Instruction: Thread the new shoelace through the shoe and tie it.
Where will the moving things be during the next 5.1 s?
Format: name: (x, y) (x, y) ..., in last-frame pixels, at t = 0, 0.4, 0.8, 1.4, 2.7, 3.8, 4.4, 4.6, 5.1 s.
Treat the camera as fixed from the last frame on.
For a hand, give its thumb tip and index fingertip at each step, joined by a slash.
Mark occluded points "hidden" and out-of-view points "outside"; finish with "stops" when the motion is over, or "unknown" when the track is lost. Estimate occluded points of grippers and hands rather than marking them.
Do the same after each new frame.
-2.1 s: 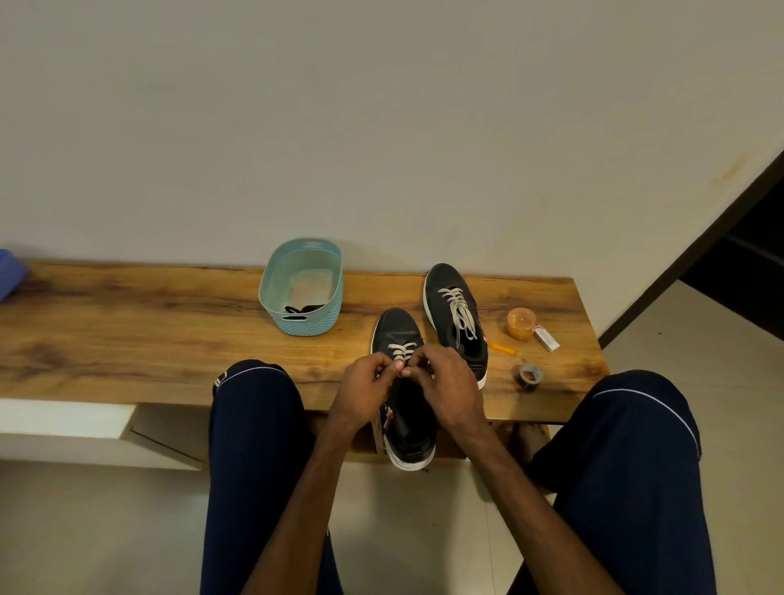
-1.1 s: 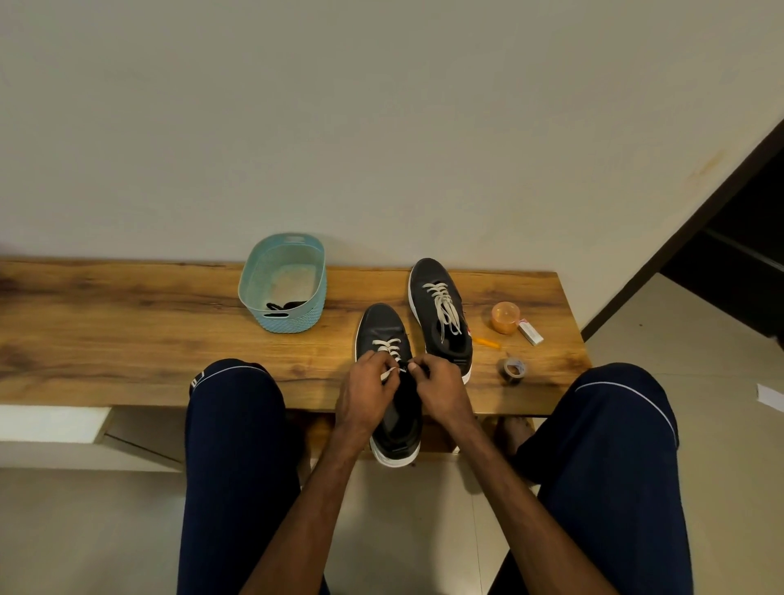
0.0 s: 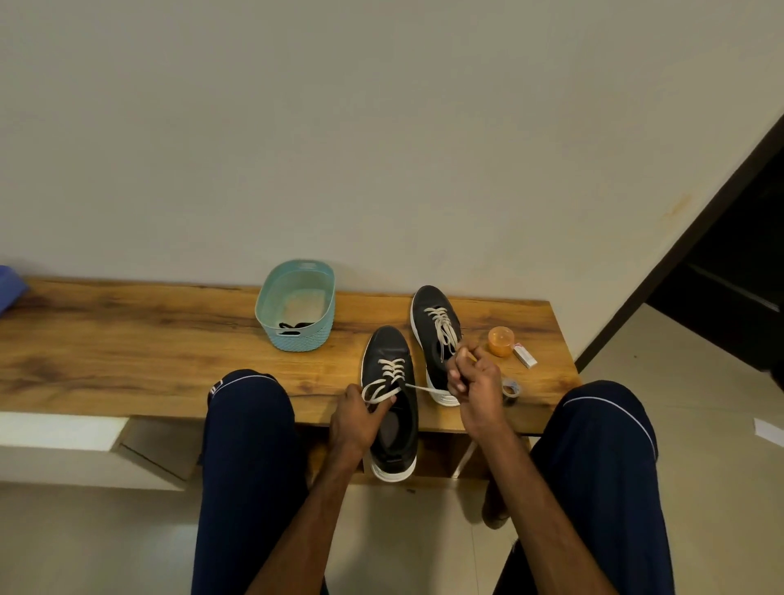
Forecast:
white shoelace: (391, 383) (391, 381) (391, 383) (394, 385) (401, 395) (398, 403) (395, 383) (393, 377) (391, 373)
left hand: (394, 397)/(366, 394) (386, 392)/(369, 393) (380, 408)/(369, 399) (365, 381)/(379, 398) (404, 289)/(397, 282) (392, 315)/(382, 321) (395, 326)/(383, 328) (386, 344)/(379, 343) (383, 378)/(378, 380)
right hand: (470, 352)/(468, 352) (439, 388)/(435, 377) (413, 397)/(413, 399) (440, 406)/(436, 417) (404, 271)/(401, 269) (387, 316)/(388, 318) (393, 316)/(390, 317) (388, 348)/(384, 344) (385, 386)/(384, 375)

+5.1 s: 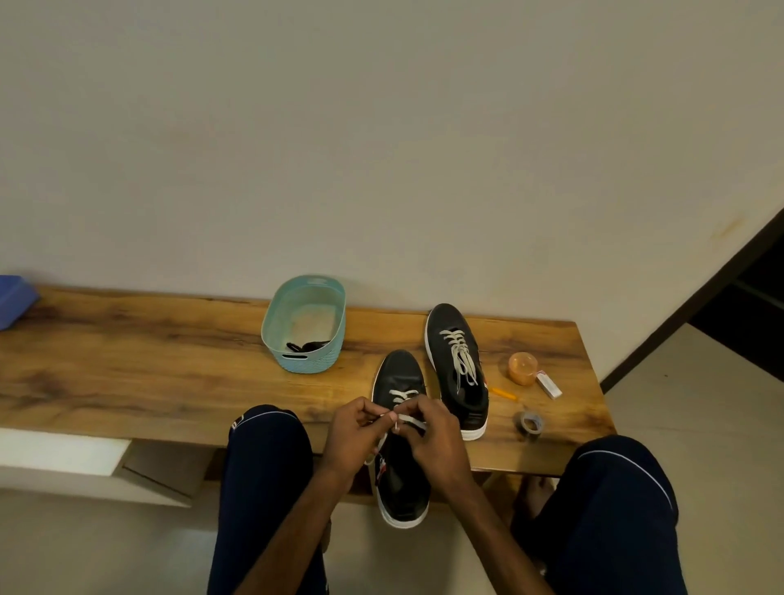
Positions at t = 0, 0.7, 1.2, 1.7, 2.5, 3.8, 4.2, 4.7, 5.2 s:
left hand: (393, 417)/(388, 418) (304, 373)/(317, 374) (399, 420)/(397, 417) (376, 421)/(378, 418) (384, 395)/(393, 403) (411, 417)/(399, 415) (404, 417)/(397, 414) (401, 411)/(395, 407) (399, 410)/(393, 411)
right hand: (396, 426)/(395, 414) (556, 400)/(554, 395) (421, 425)/(421, 416) (428, 431)/(428, 431) (430, 404)/(415, 408) (414, 407)/(412, 413) (409, 410)/(407, 409) (410, 415)/(406, 409) (403, 424)/(401, 413)

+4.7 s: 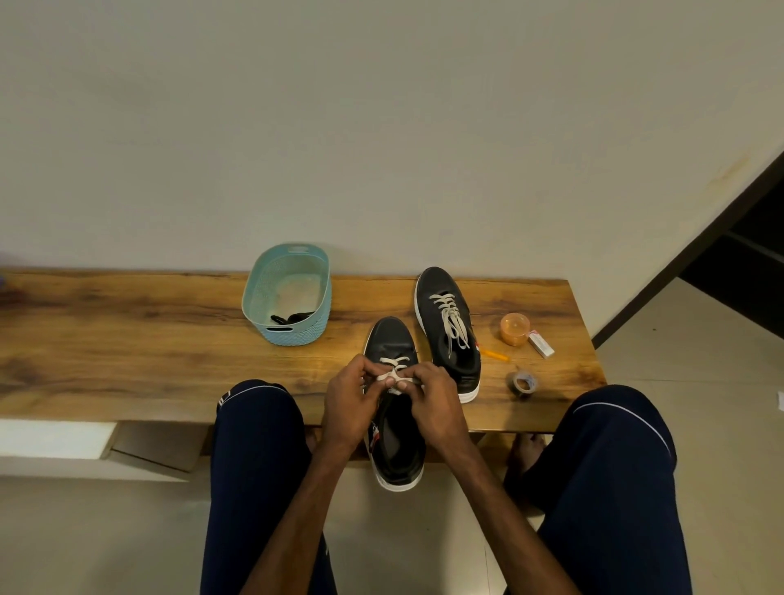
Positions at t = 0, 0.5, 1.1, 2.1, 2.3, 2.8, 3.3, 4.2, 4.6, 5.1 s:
black sneaker with white sole: (394, 402) (394, 402) (394, 402) (394, 402) (394, 402) (394, 402) (394, 404) (393, 369) (395, 354) (391, 327)
white shoelace: (396, 377) (395, 377) (395, 382) (396, 381) (394, 383) (395, 385) (395, 385) (391, 314) stops
left hand: (391, 378)/(385, 375) (389, 377)/(384, 379) (352, 372)/(345, 373) (387, 388)/(387, 379) (389, 396)/(383, 396) (391, 408)/(392, 417) (395, 420)/(380, 406) (407, 418)/(386, 379) (416, 413)/(383, 357) (406, 379)/(386, 329)
right hand: (402, 382)/(397, 376) (395, 391)/(392, 380) (434, 399)/(438, 394) (409, 407)/(407, 401) (400, 407)/(402, 405) (403, 423)/(399, 410) (397, 425)/(410, 408) (397, 419)/(417, 368) (447, 391)/(486, 348) (426, 377)/(454, 337)

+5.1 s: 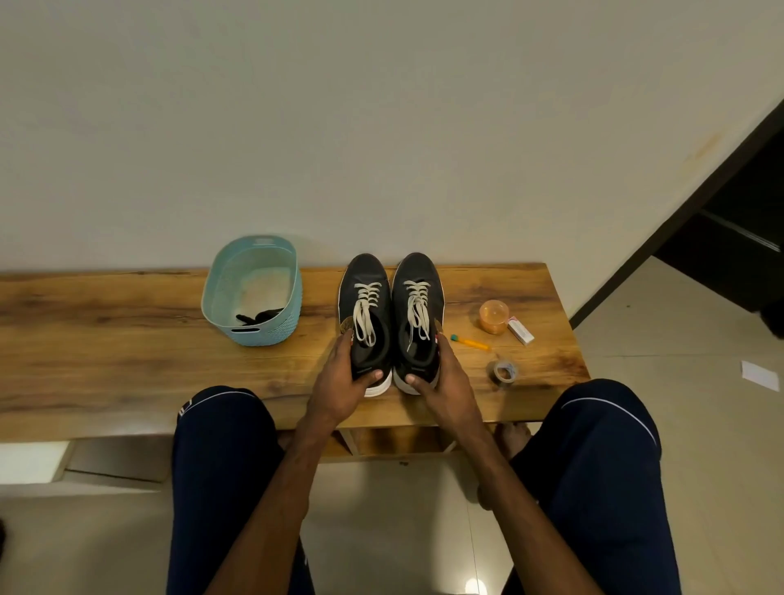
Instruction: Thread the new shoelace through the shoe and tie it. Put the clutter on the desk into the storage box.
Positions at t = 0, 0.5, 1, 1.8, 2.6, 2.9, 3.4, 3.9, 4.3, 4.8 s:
small jar with silver lid: (503, 372) (503, 372) (496, 356) (483, 328) (262, 321) (252, 328) stops
orange jar: (494, 315) (494, 315) (494, 315) (494, 315) (494, 315) (494, 315) (494, 315) (489, 313) (478, 300) (282, 298)
teal plastic basket: (254, 290) (254, 290) (254, 290) (254, 290) (274, 327) stops
left hand: (383, 376)/(360, 325) (381, 376)/(360, 327) (404, 378)/(371, 325) (292, 352)/(274, 311) (286, 361)/(208, 331) (283, 362)/(208, 328) (298, 347)/(238, 302) (365, 376)/(334, 313) (303, 345)/(278, 303) (246, 345)/(211, 316)
right hand: (404, 374)/(431, 330) (409, 374)/(427, 331) (453, 378)/(487, 339) (476, 325)/(485, 312) (265, 335)/(259, 309) (256, 337)/(257, 323) (286, 303)/(287, 277) (481, 327)/(490, 299) (463, 306)/(484, 280) (280, 315)/(278, 275)

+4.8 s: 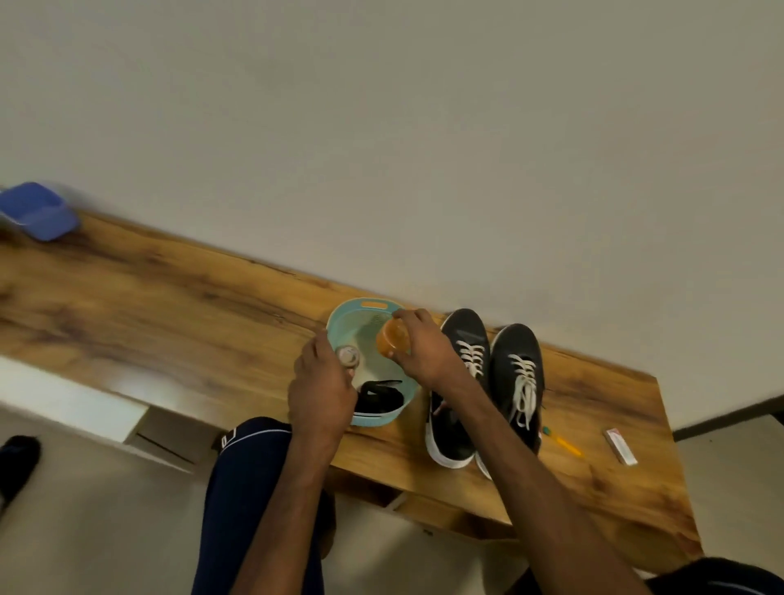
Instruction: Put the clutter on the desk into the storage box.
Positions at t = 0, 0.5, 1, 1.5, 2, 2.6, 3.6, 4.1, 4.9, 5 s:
small jar with silver lid: (348, 357) (348, 357) (348, 357) (348, 357) (348, 357) hidden (370, 352) (378, 342) (388, 337) (396, 355)
orange jar: (393, 337) (376, 324) (378, 334) (385, 331) (369, 336) (361, 333) (368, 346) stops
left hand: (349, 375)/(325, 336) (344, 333)/(330, 316) (369, 332)/(368, 315) (338, 327)/(315, 302) (333, 374)/(328, 340) (336, 373)/(327, 337) (342, 368)/(328, 332) (339, 374)/(330, 332) (348, 372)/(333, 329) (353, 359)/(338, 319)
right hand: (387, 354)/(394, 311) (368, 340)/(382, 307) (373, 344)/(381, 321) (372, 352)/(382, 321) (375, 351)/(378, 327) (358, 358)/(350, 342) (379, 364)/(373, 344) (387, 343)/(381, 330) (374, 362)/(371, 353) (373, 358)/(371, 351)

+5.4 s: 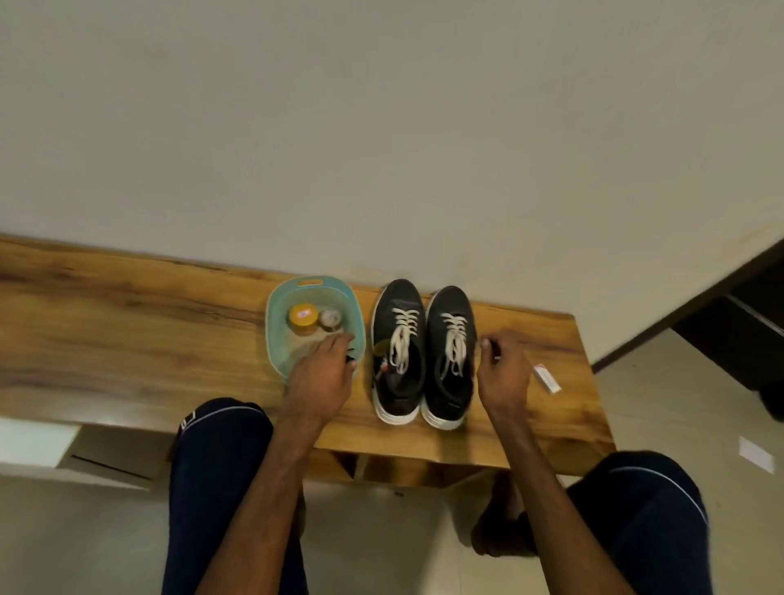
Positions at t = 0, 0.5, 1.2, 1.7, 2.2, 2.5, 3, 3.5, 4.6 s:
orange pen with green tip: (506, 386) (527, 389) (546, 373) (340, 349) hidden hidden hidden hidden hidden
small white box: (548, 378) (548, 378) (527, 362) (323, 354) (307, 363) (304, 365) (300, 363) stops
teal plastic basket: (315, 332) (326, 351) (336, 367) (332, 365) stops
left hand: (353, 362)/(351, 334) (354, 412)/(357, 378) (344, 398)/(328, 363) (298, 400)/(276, 353) (295, 397)/(271, 349) stops
right hand: (490, 342)/(485, 337) (526, 402)/(523, 385) (526, 376)/(540, 373) (340, 359)/(344, 348) (339, 357)/(337, 344) (336, 360)/(331, 348) (336, 361)/(329, 346) (329, 374)/(322, 371) (352, 369)/(343, 362)

